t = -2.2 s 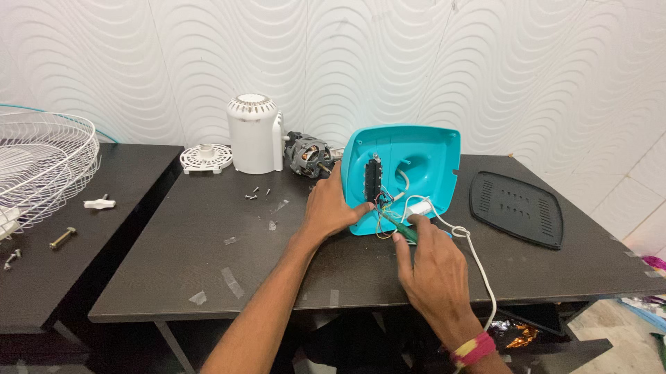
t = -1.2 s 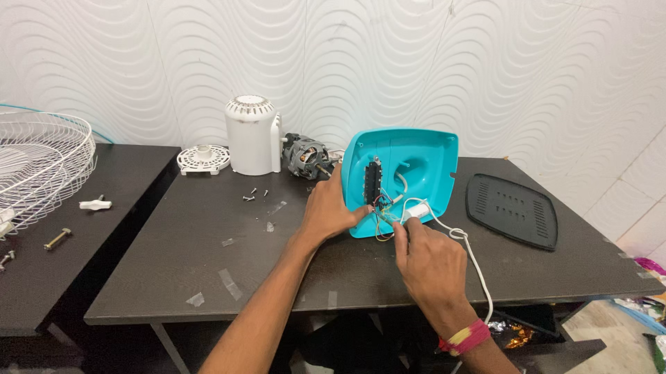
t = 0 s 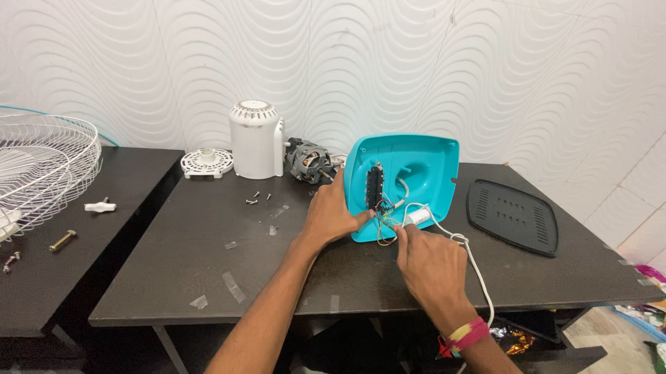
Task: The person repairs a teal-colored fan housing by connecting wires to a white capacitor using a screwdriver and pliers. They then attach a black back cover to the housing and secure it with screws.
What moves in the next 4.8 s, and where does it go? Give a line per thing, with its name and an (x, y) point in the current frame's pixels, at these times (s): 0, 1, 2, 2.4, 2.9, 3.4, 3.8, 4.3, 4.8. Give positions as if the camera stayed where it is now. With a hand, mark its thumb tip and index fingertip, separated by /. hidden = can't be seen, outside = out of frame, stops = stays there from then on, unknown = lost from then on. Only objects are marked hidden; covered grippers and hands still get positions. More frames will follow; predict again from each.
green screwdriver: (392, 226) (391, 224) (391, 228) (390, 226) (388, 222) (386, 228) (377, 242) (381, 261) (381, 262)
left hand: (371, 215)/(348, 166) (367, 207)/(351, 172) (368, 208)/(353, 172) (369, 207)/(352, 173) (367, 203)/(346, 164) (358, 203)/(348, 168) (365, 207)/(347, 170) (301, 154)/(304, 163) (304, 209)/(295, 214)
right hand: (396, 229)/(407, 239) (392, 233)/(407, 232) (390, 239)/(404, 225) (389, 233)/(404, 241) (392, 223)/(404, 237) (391, 229)/(395, 231) (384, 243)/(381, 260) (367, 263)/(379, 244) (372, 260)/(383, 248)

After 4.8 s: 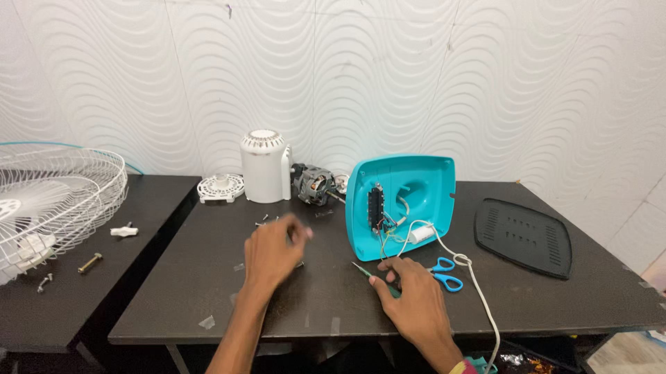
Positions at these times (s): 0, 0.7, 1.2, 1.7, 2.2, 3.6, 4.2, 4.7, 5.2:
teal fan housing: (401, 204) (401, 204) (401, 204) (401, 204) (401, 204) (396, 208) (383, 202) stops
white capacitor: (421, 234) (421, 234) (425, 236) (420, 237) (424, 237) (426, 202) (414, 202) (413, 198) (406, 198)
left hand: (307, 231)/(299, 235) (295, 259)/(303, 253) (289, 256)/(300, 248) (296, 254)/(300, 248) (296, 253)/(299, 249) (373, 228)/(375, 219) (386, 212)/(391, 209) (385, 212)/(389, 209) (383, 196)/(383, 192)
right hand: (372, 280)/(384, 269) (374, 281)/(385, 272) (435, 247)/(433, 226) (427, 244)/(415, 227) (428, 253)/(421, 229) (432, 203)/(423, 190) (418, 206)/(417, 192) (416, 202)/(418, 192) (407, 208)/(413, 192)

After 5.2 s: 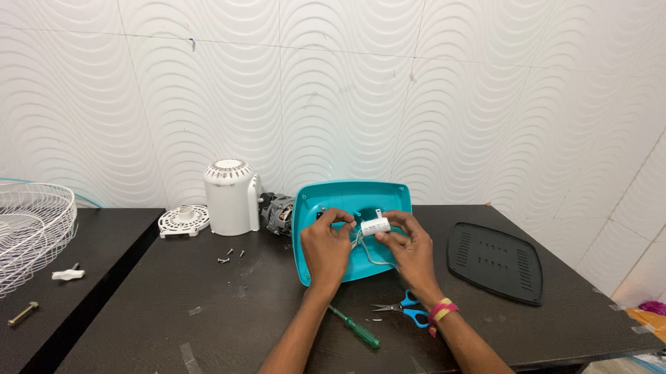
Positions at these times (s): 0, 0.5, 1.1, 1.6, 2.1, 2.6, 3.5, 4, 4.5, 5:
left hand: (350, 224)/(350, 220) (351, 223)/(352, 219) (347, 221)/(349, 216) (344, 218)/(347, 214) (358, 214)/(355, 209) (363, 214)/(360, 202) (363, 221)/(370, 191) (353, 217)/(356, 204) stops
right hand: (377, 235)/(382, 218) (375, 223)/(373, 207) (363, 230)/(365, 207) (364, 228)/(372, 209) stops

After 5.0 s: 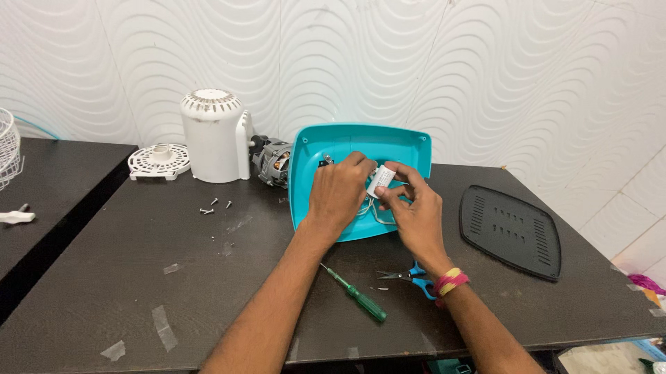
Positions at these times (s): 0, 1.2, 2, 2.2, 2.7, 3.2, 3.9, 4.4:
left hand: (365, 178)/(371, 167) (359, 173)/(367, 152) (358, 174)/(362, 165) (359, 175)/(361, 164) (358, 175)/(363, 163) (355, 177)/(359, 168) (358, 173)/(353, 164) (357, 176)/(353, 180)
right hand: (377, 190)/(388, 168) (372, 169)/(377, 165) (368, 170)/(373, 167) (367, 174)/(372, 166) (370, 175)/(373, 169) (378, 171)/(381, 162) (275, 172)/(275, 161) (214, 206)/(212, 206)

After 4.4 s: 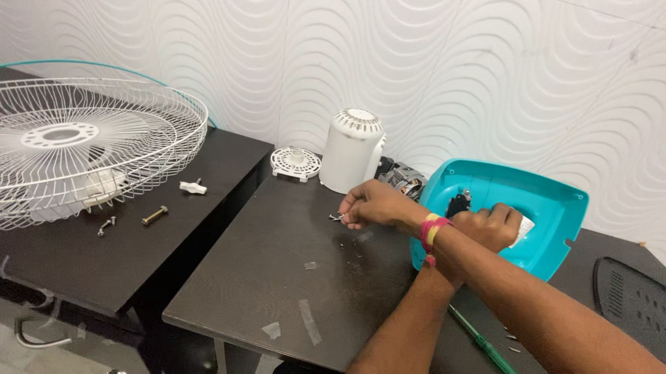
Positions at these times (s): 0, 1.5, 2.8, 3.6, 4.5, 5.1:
right hand: (347, 215)/(345, 214) (369, 206)/(359, 201) (356, 222)/(348, 209) (358, 217)/(347, 211) (354, 216)/(333, 207) (336, 215)/(338, 212)

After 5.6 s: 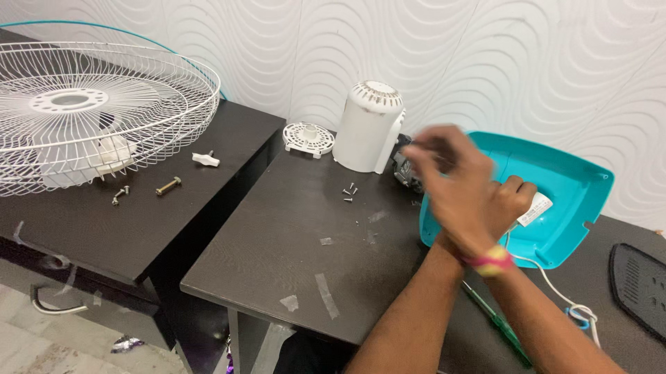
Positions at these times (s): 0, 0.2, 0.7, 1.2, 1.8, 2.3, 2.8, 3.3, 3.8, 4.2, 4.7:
white capacitor: (535, 209) (532, 209) (526, 209) (521, 209) stops
small metal screw: hidden hidden (559, 194) (530, 193) (524, 192) (524, 192) (524, 190) (523, 189) (526, 187) (524, 187) hidden
left hand: (513, 196)/(509, 194) (474, 176)/(470, 173) (514, 206)/(518, 194) (508, 193)/(516, 184) (512, 189)/(513, 187) (510, 191)/(514, 188) (511, 189)/(512, 187) (505, 191)/(510, 185) (512, 190)/(512, 184) stops
right hand: (408, 147)/(417, 141) (468, 173)/(477, 167) (558, 194)/(564, 190) (527, 199)/(539, 191) (526, 198)/(537, 189) (524, 197)/(531, 189) (524, 196)/(534, 188) (523, 194)/(532, 187) (529, 196)/(535, 189) (530, 197)/(532, 193) (524, 194)/(530, 199)

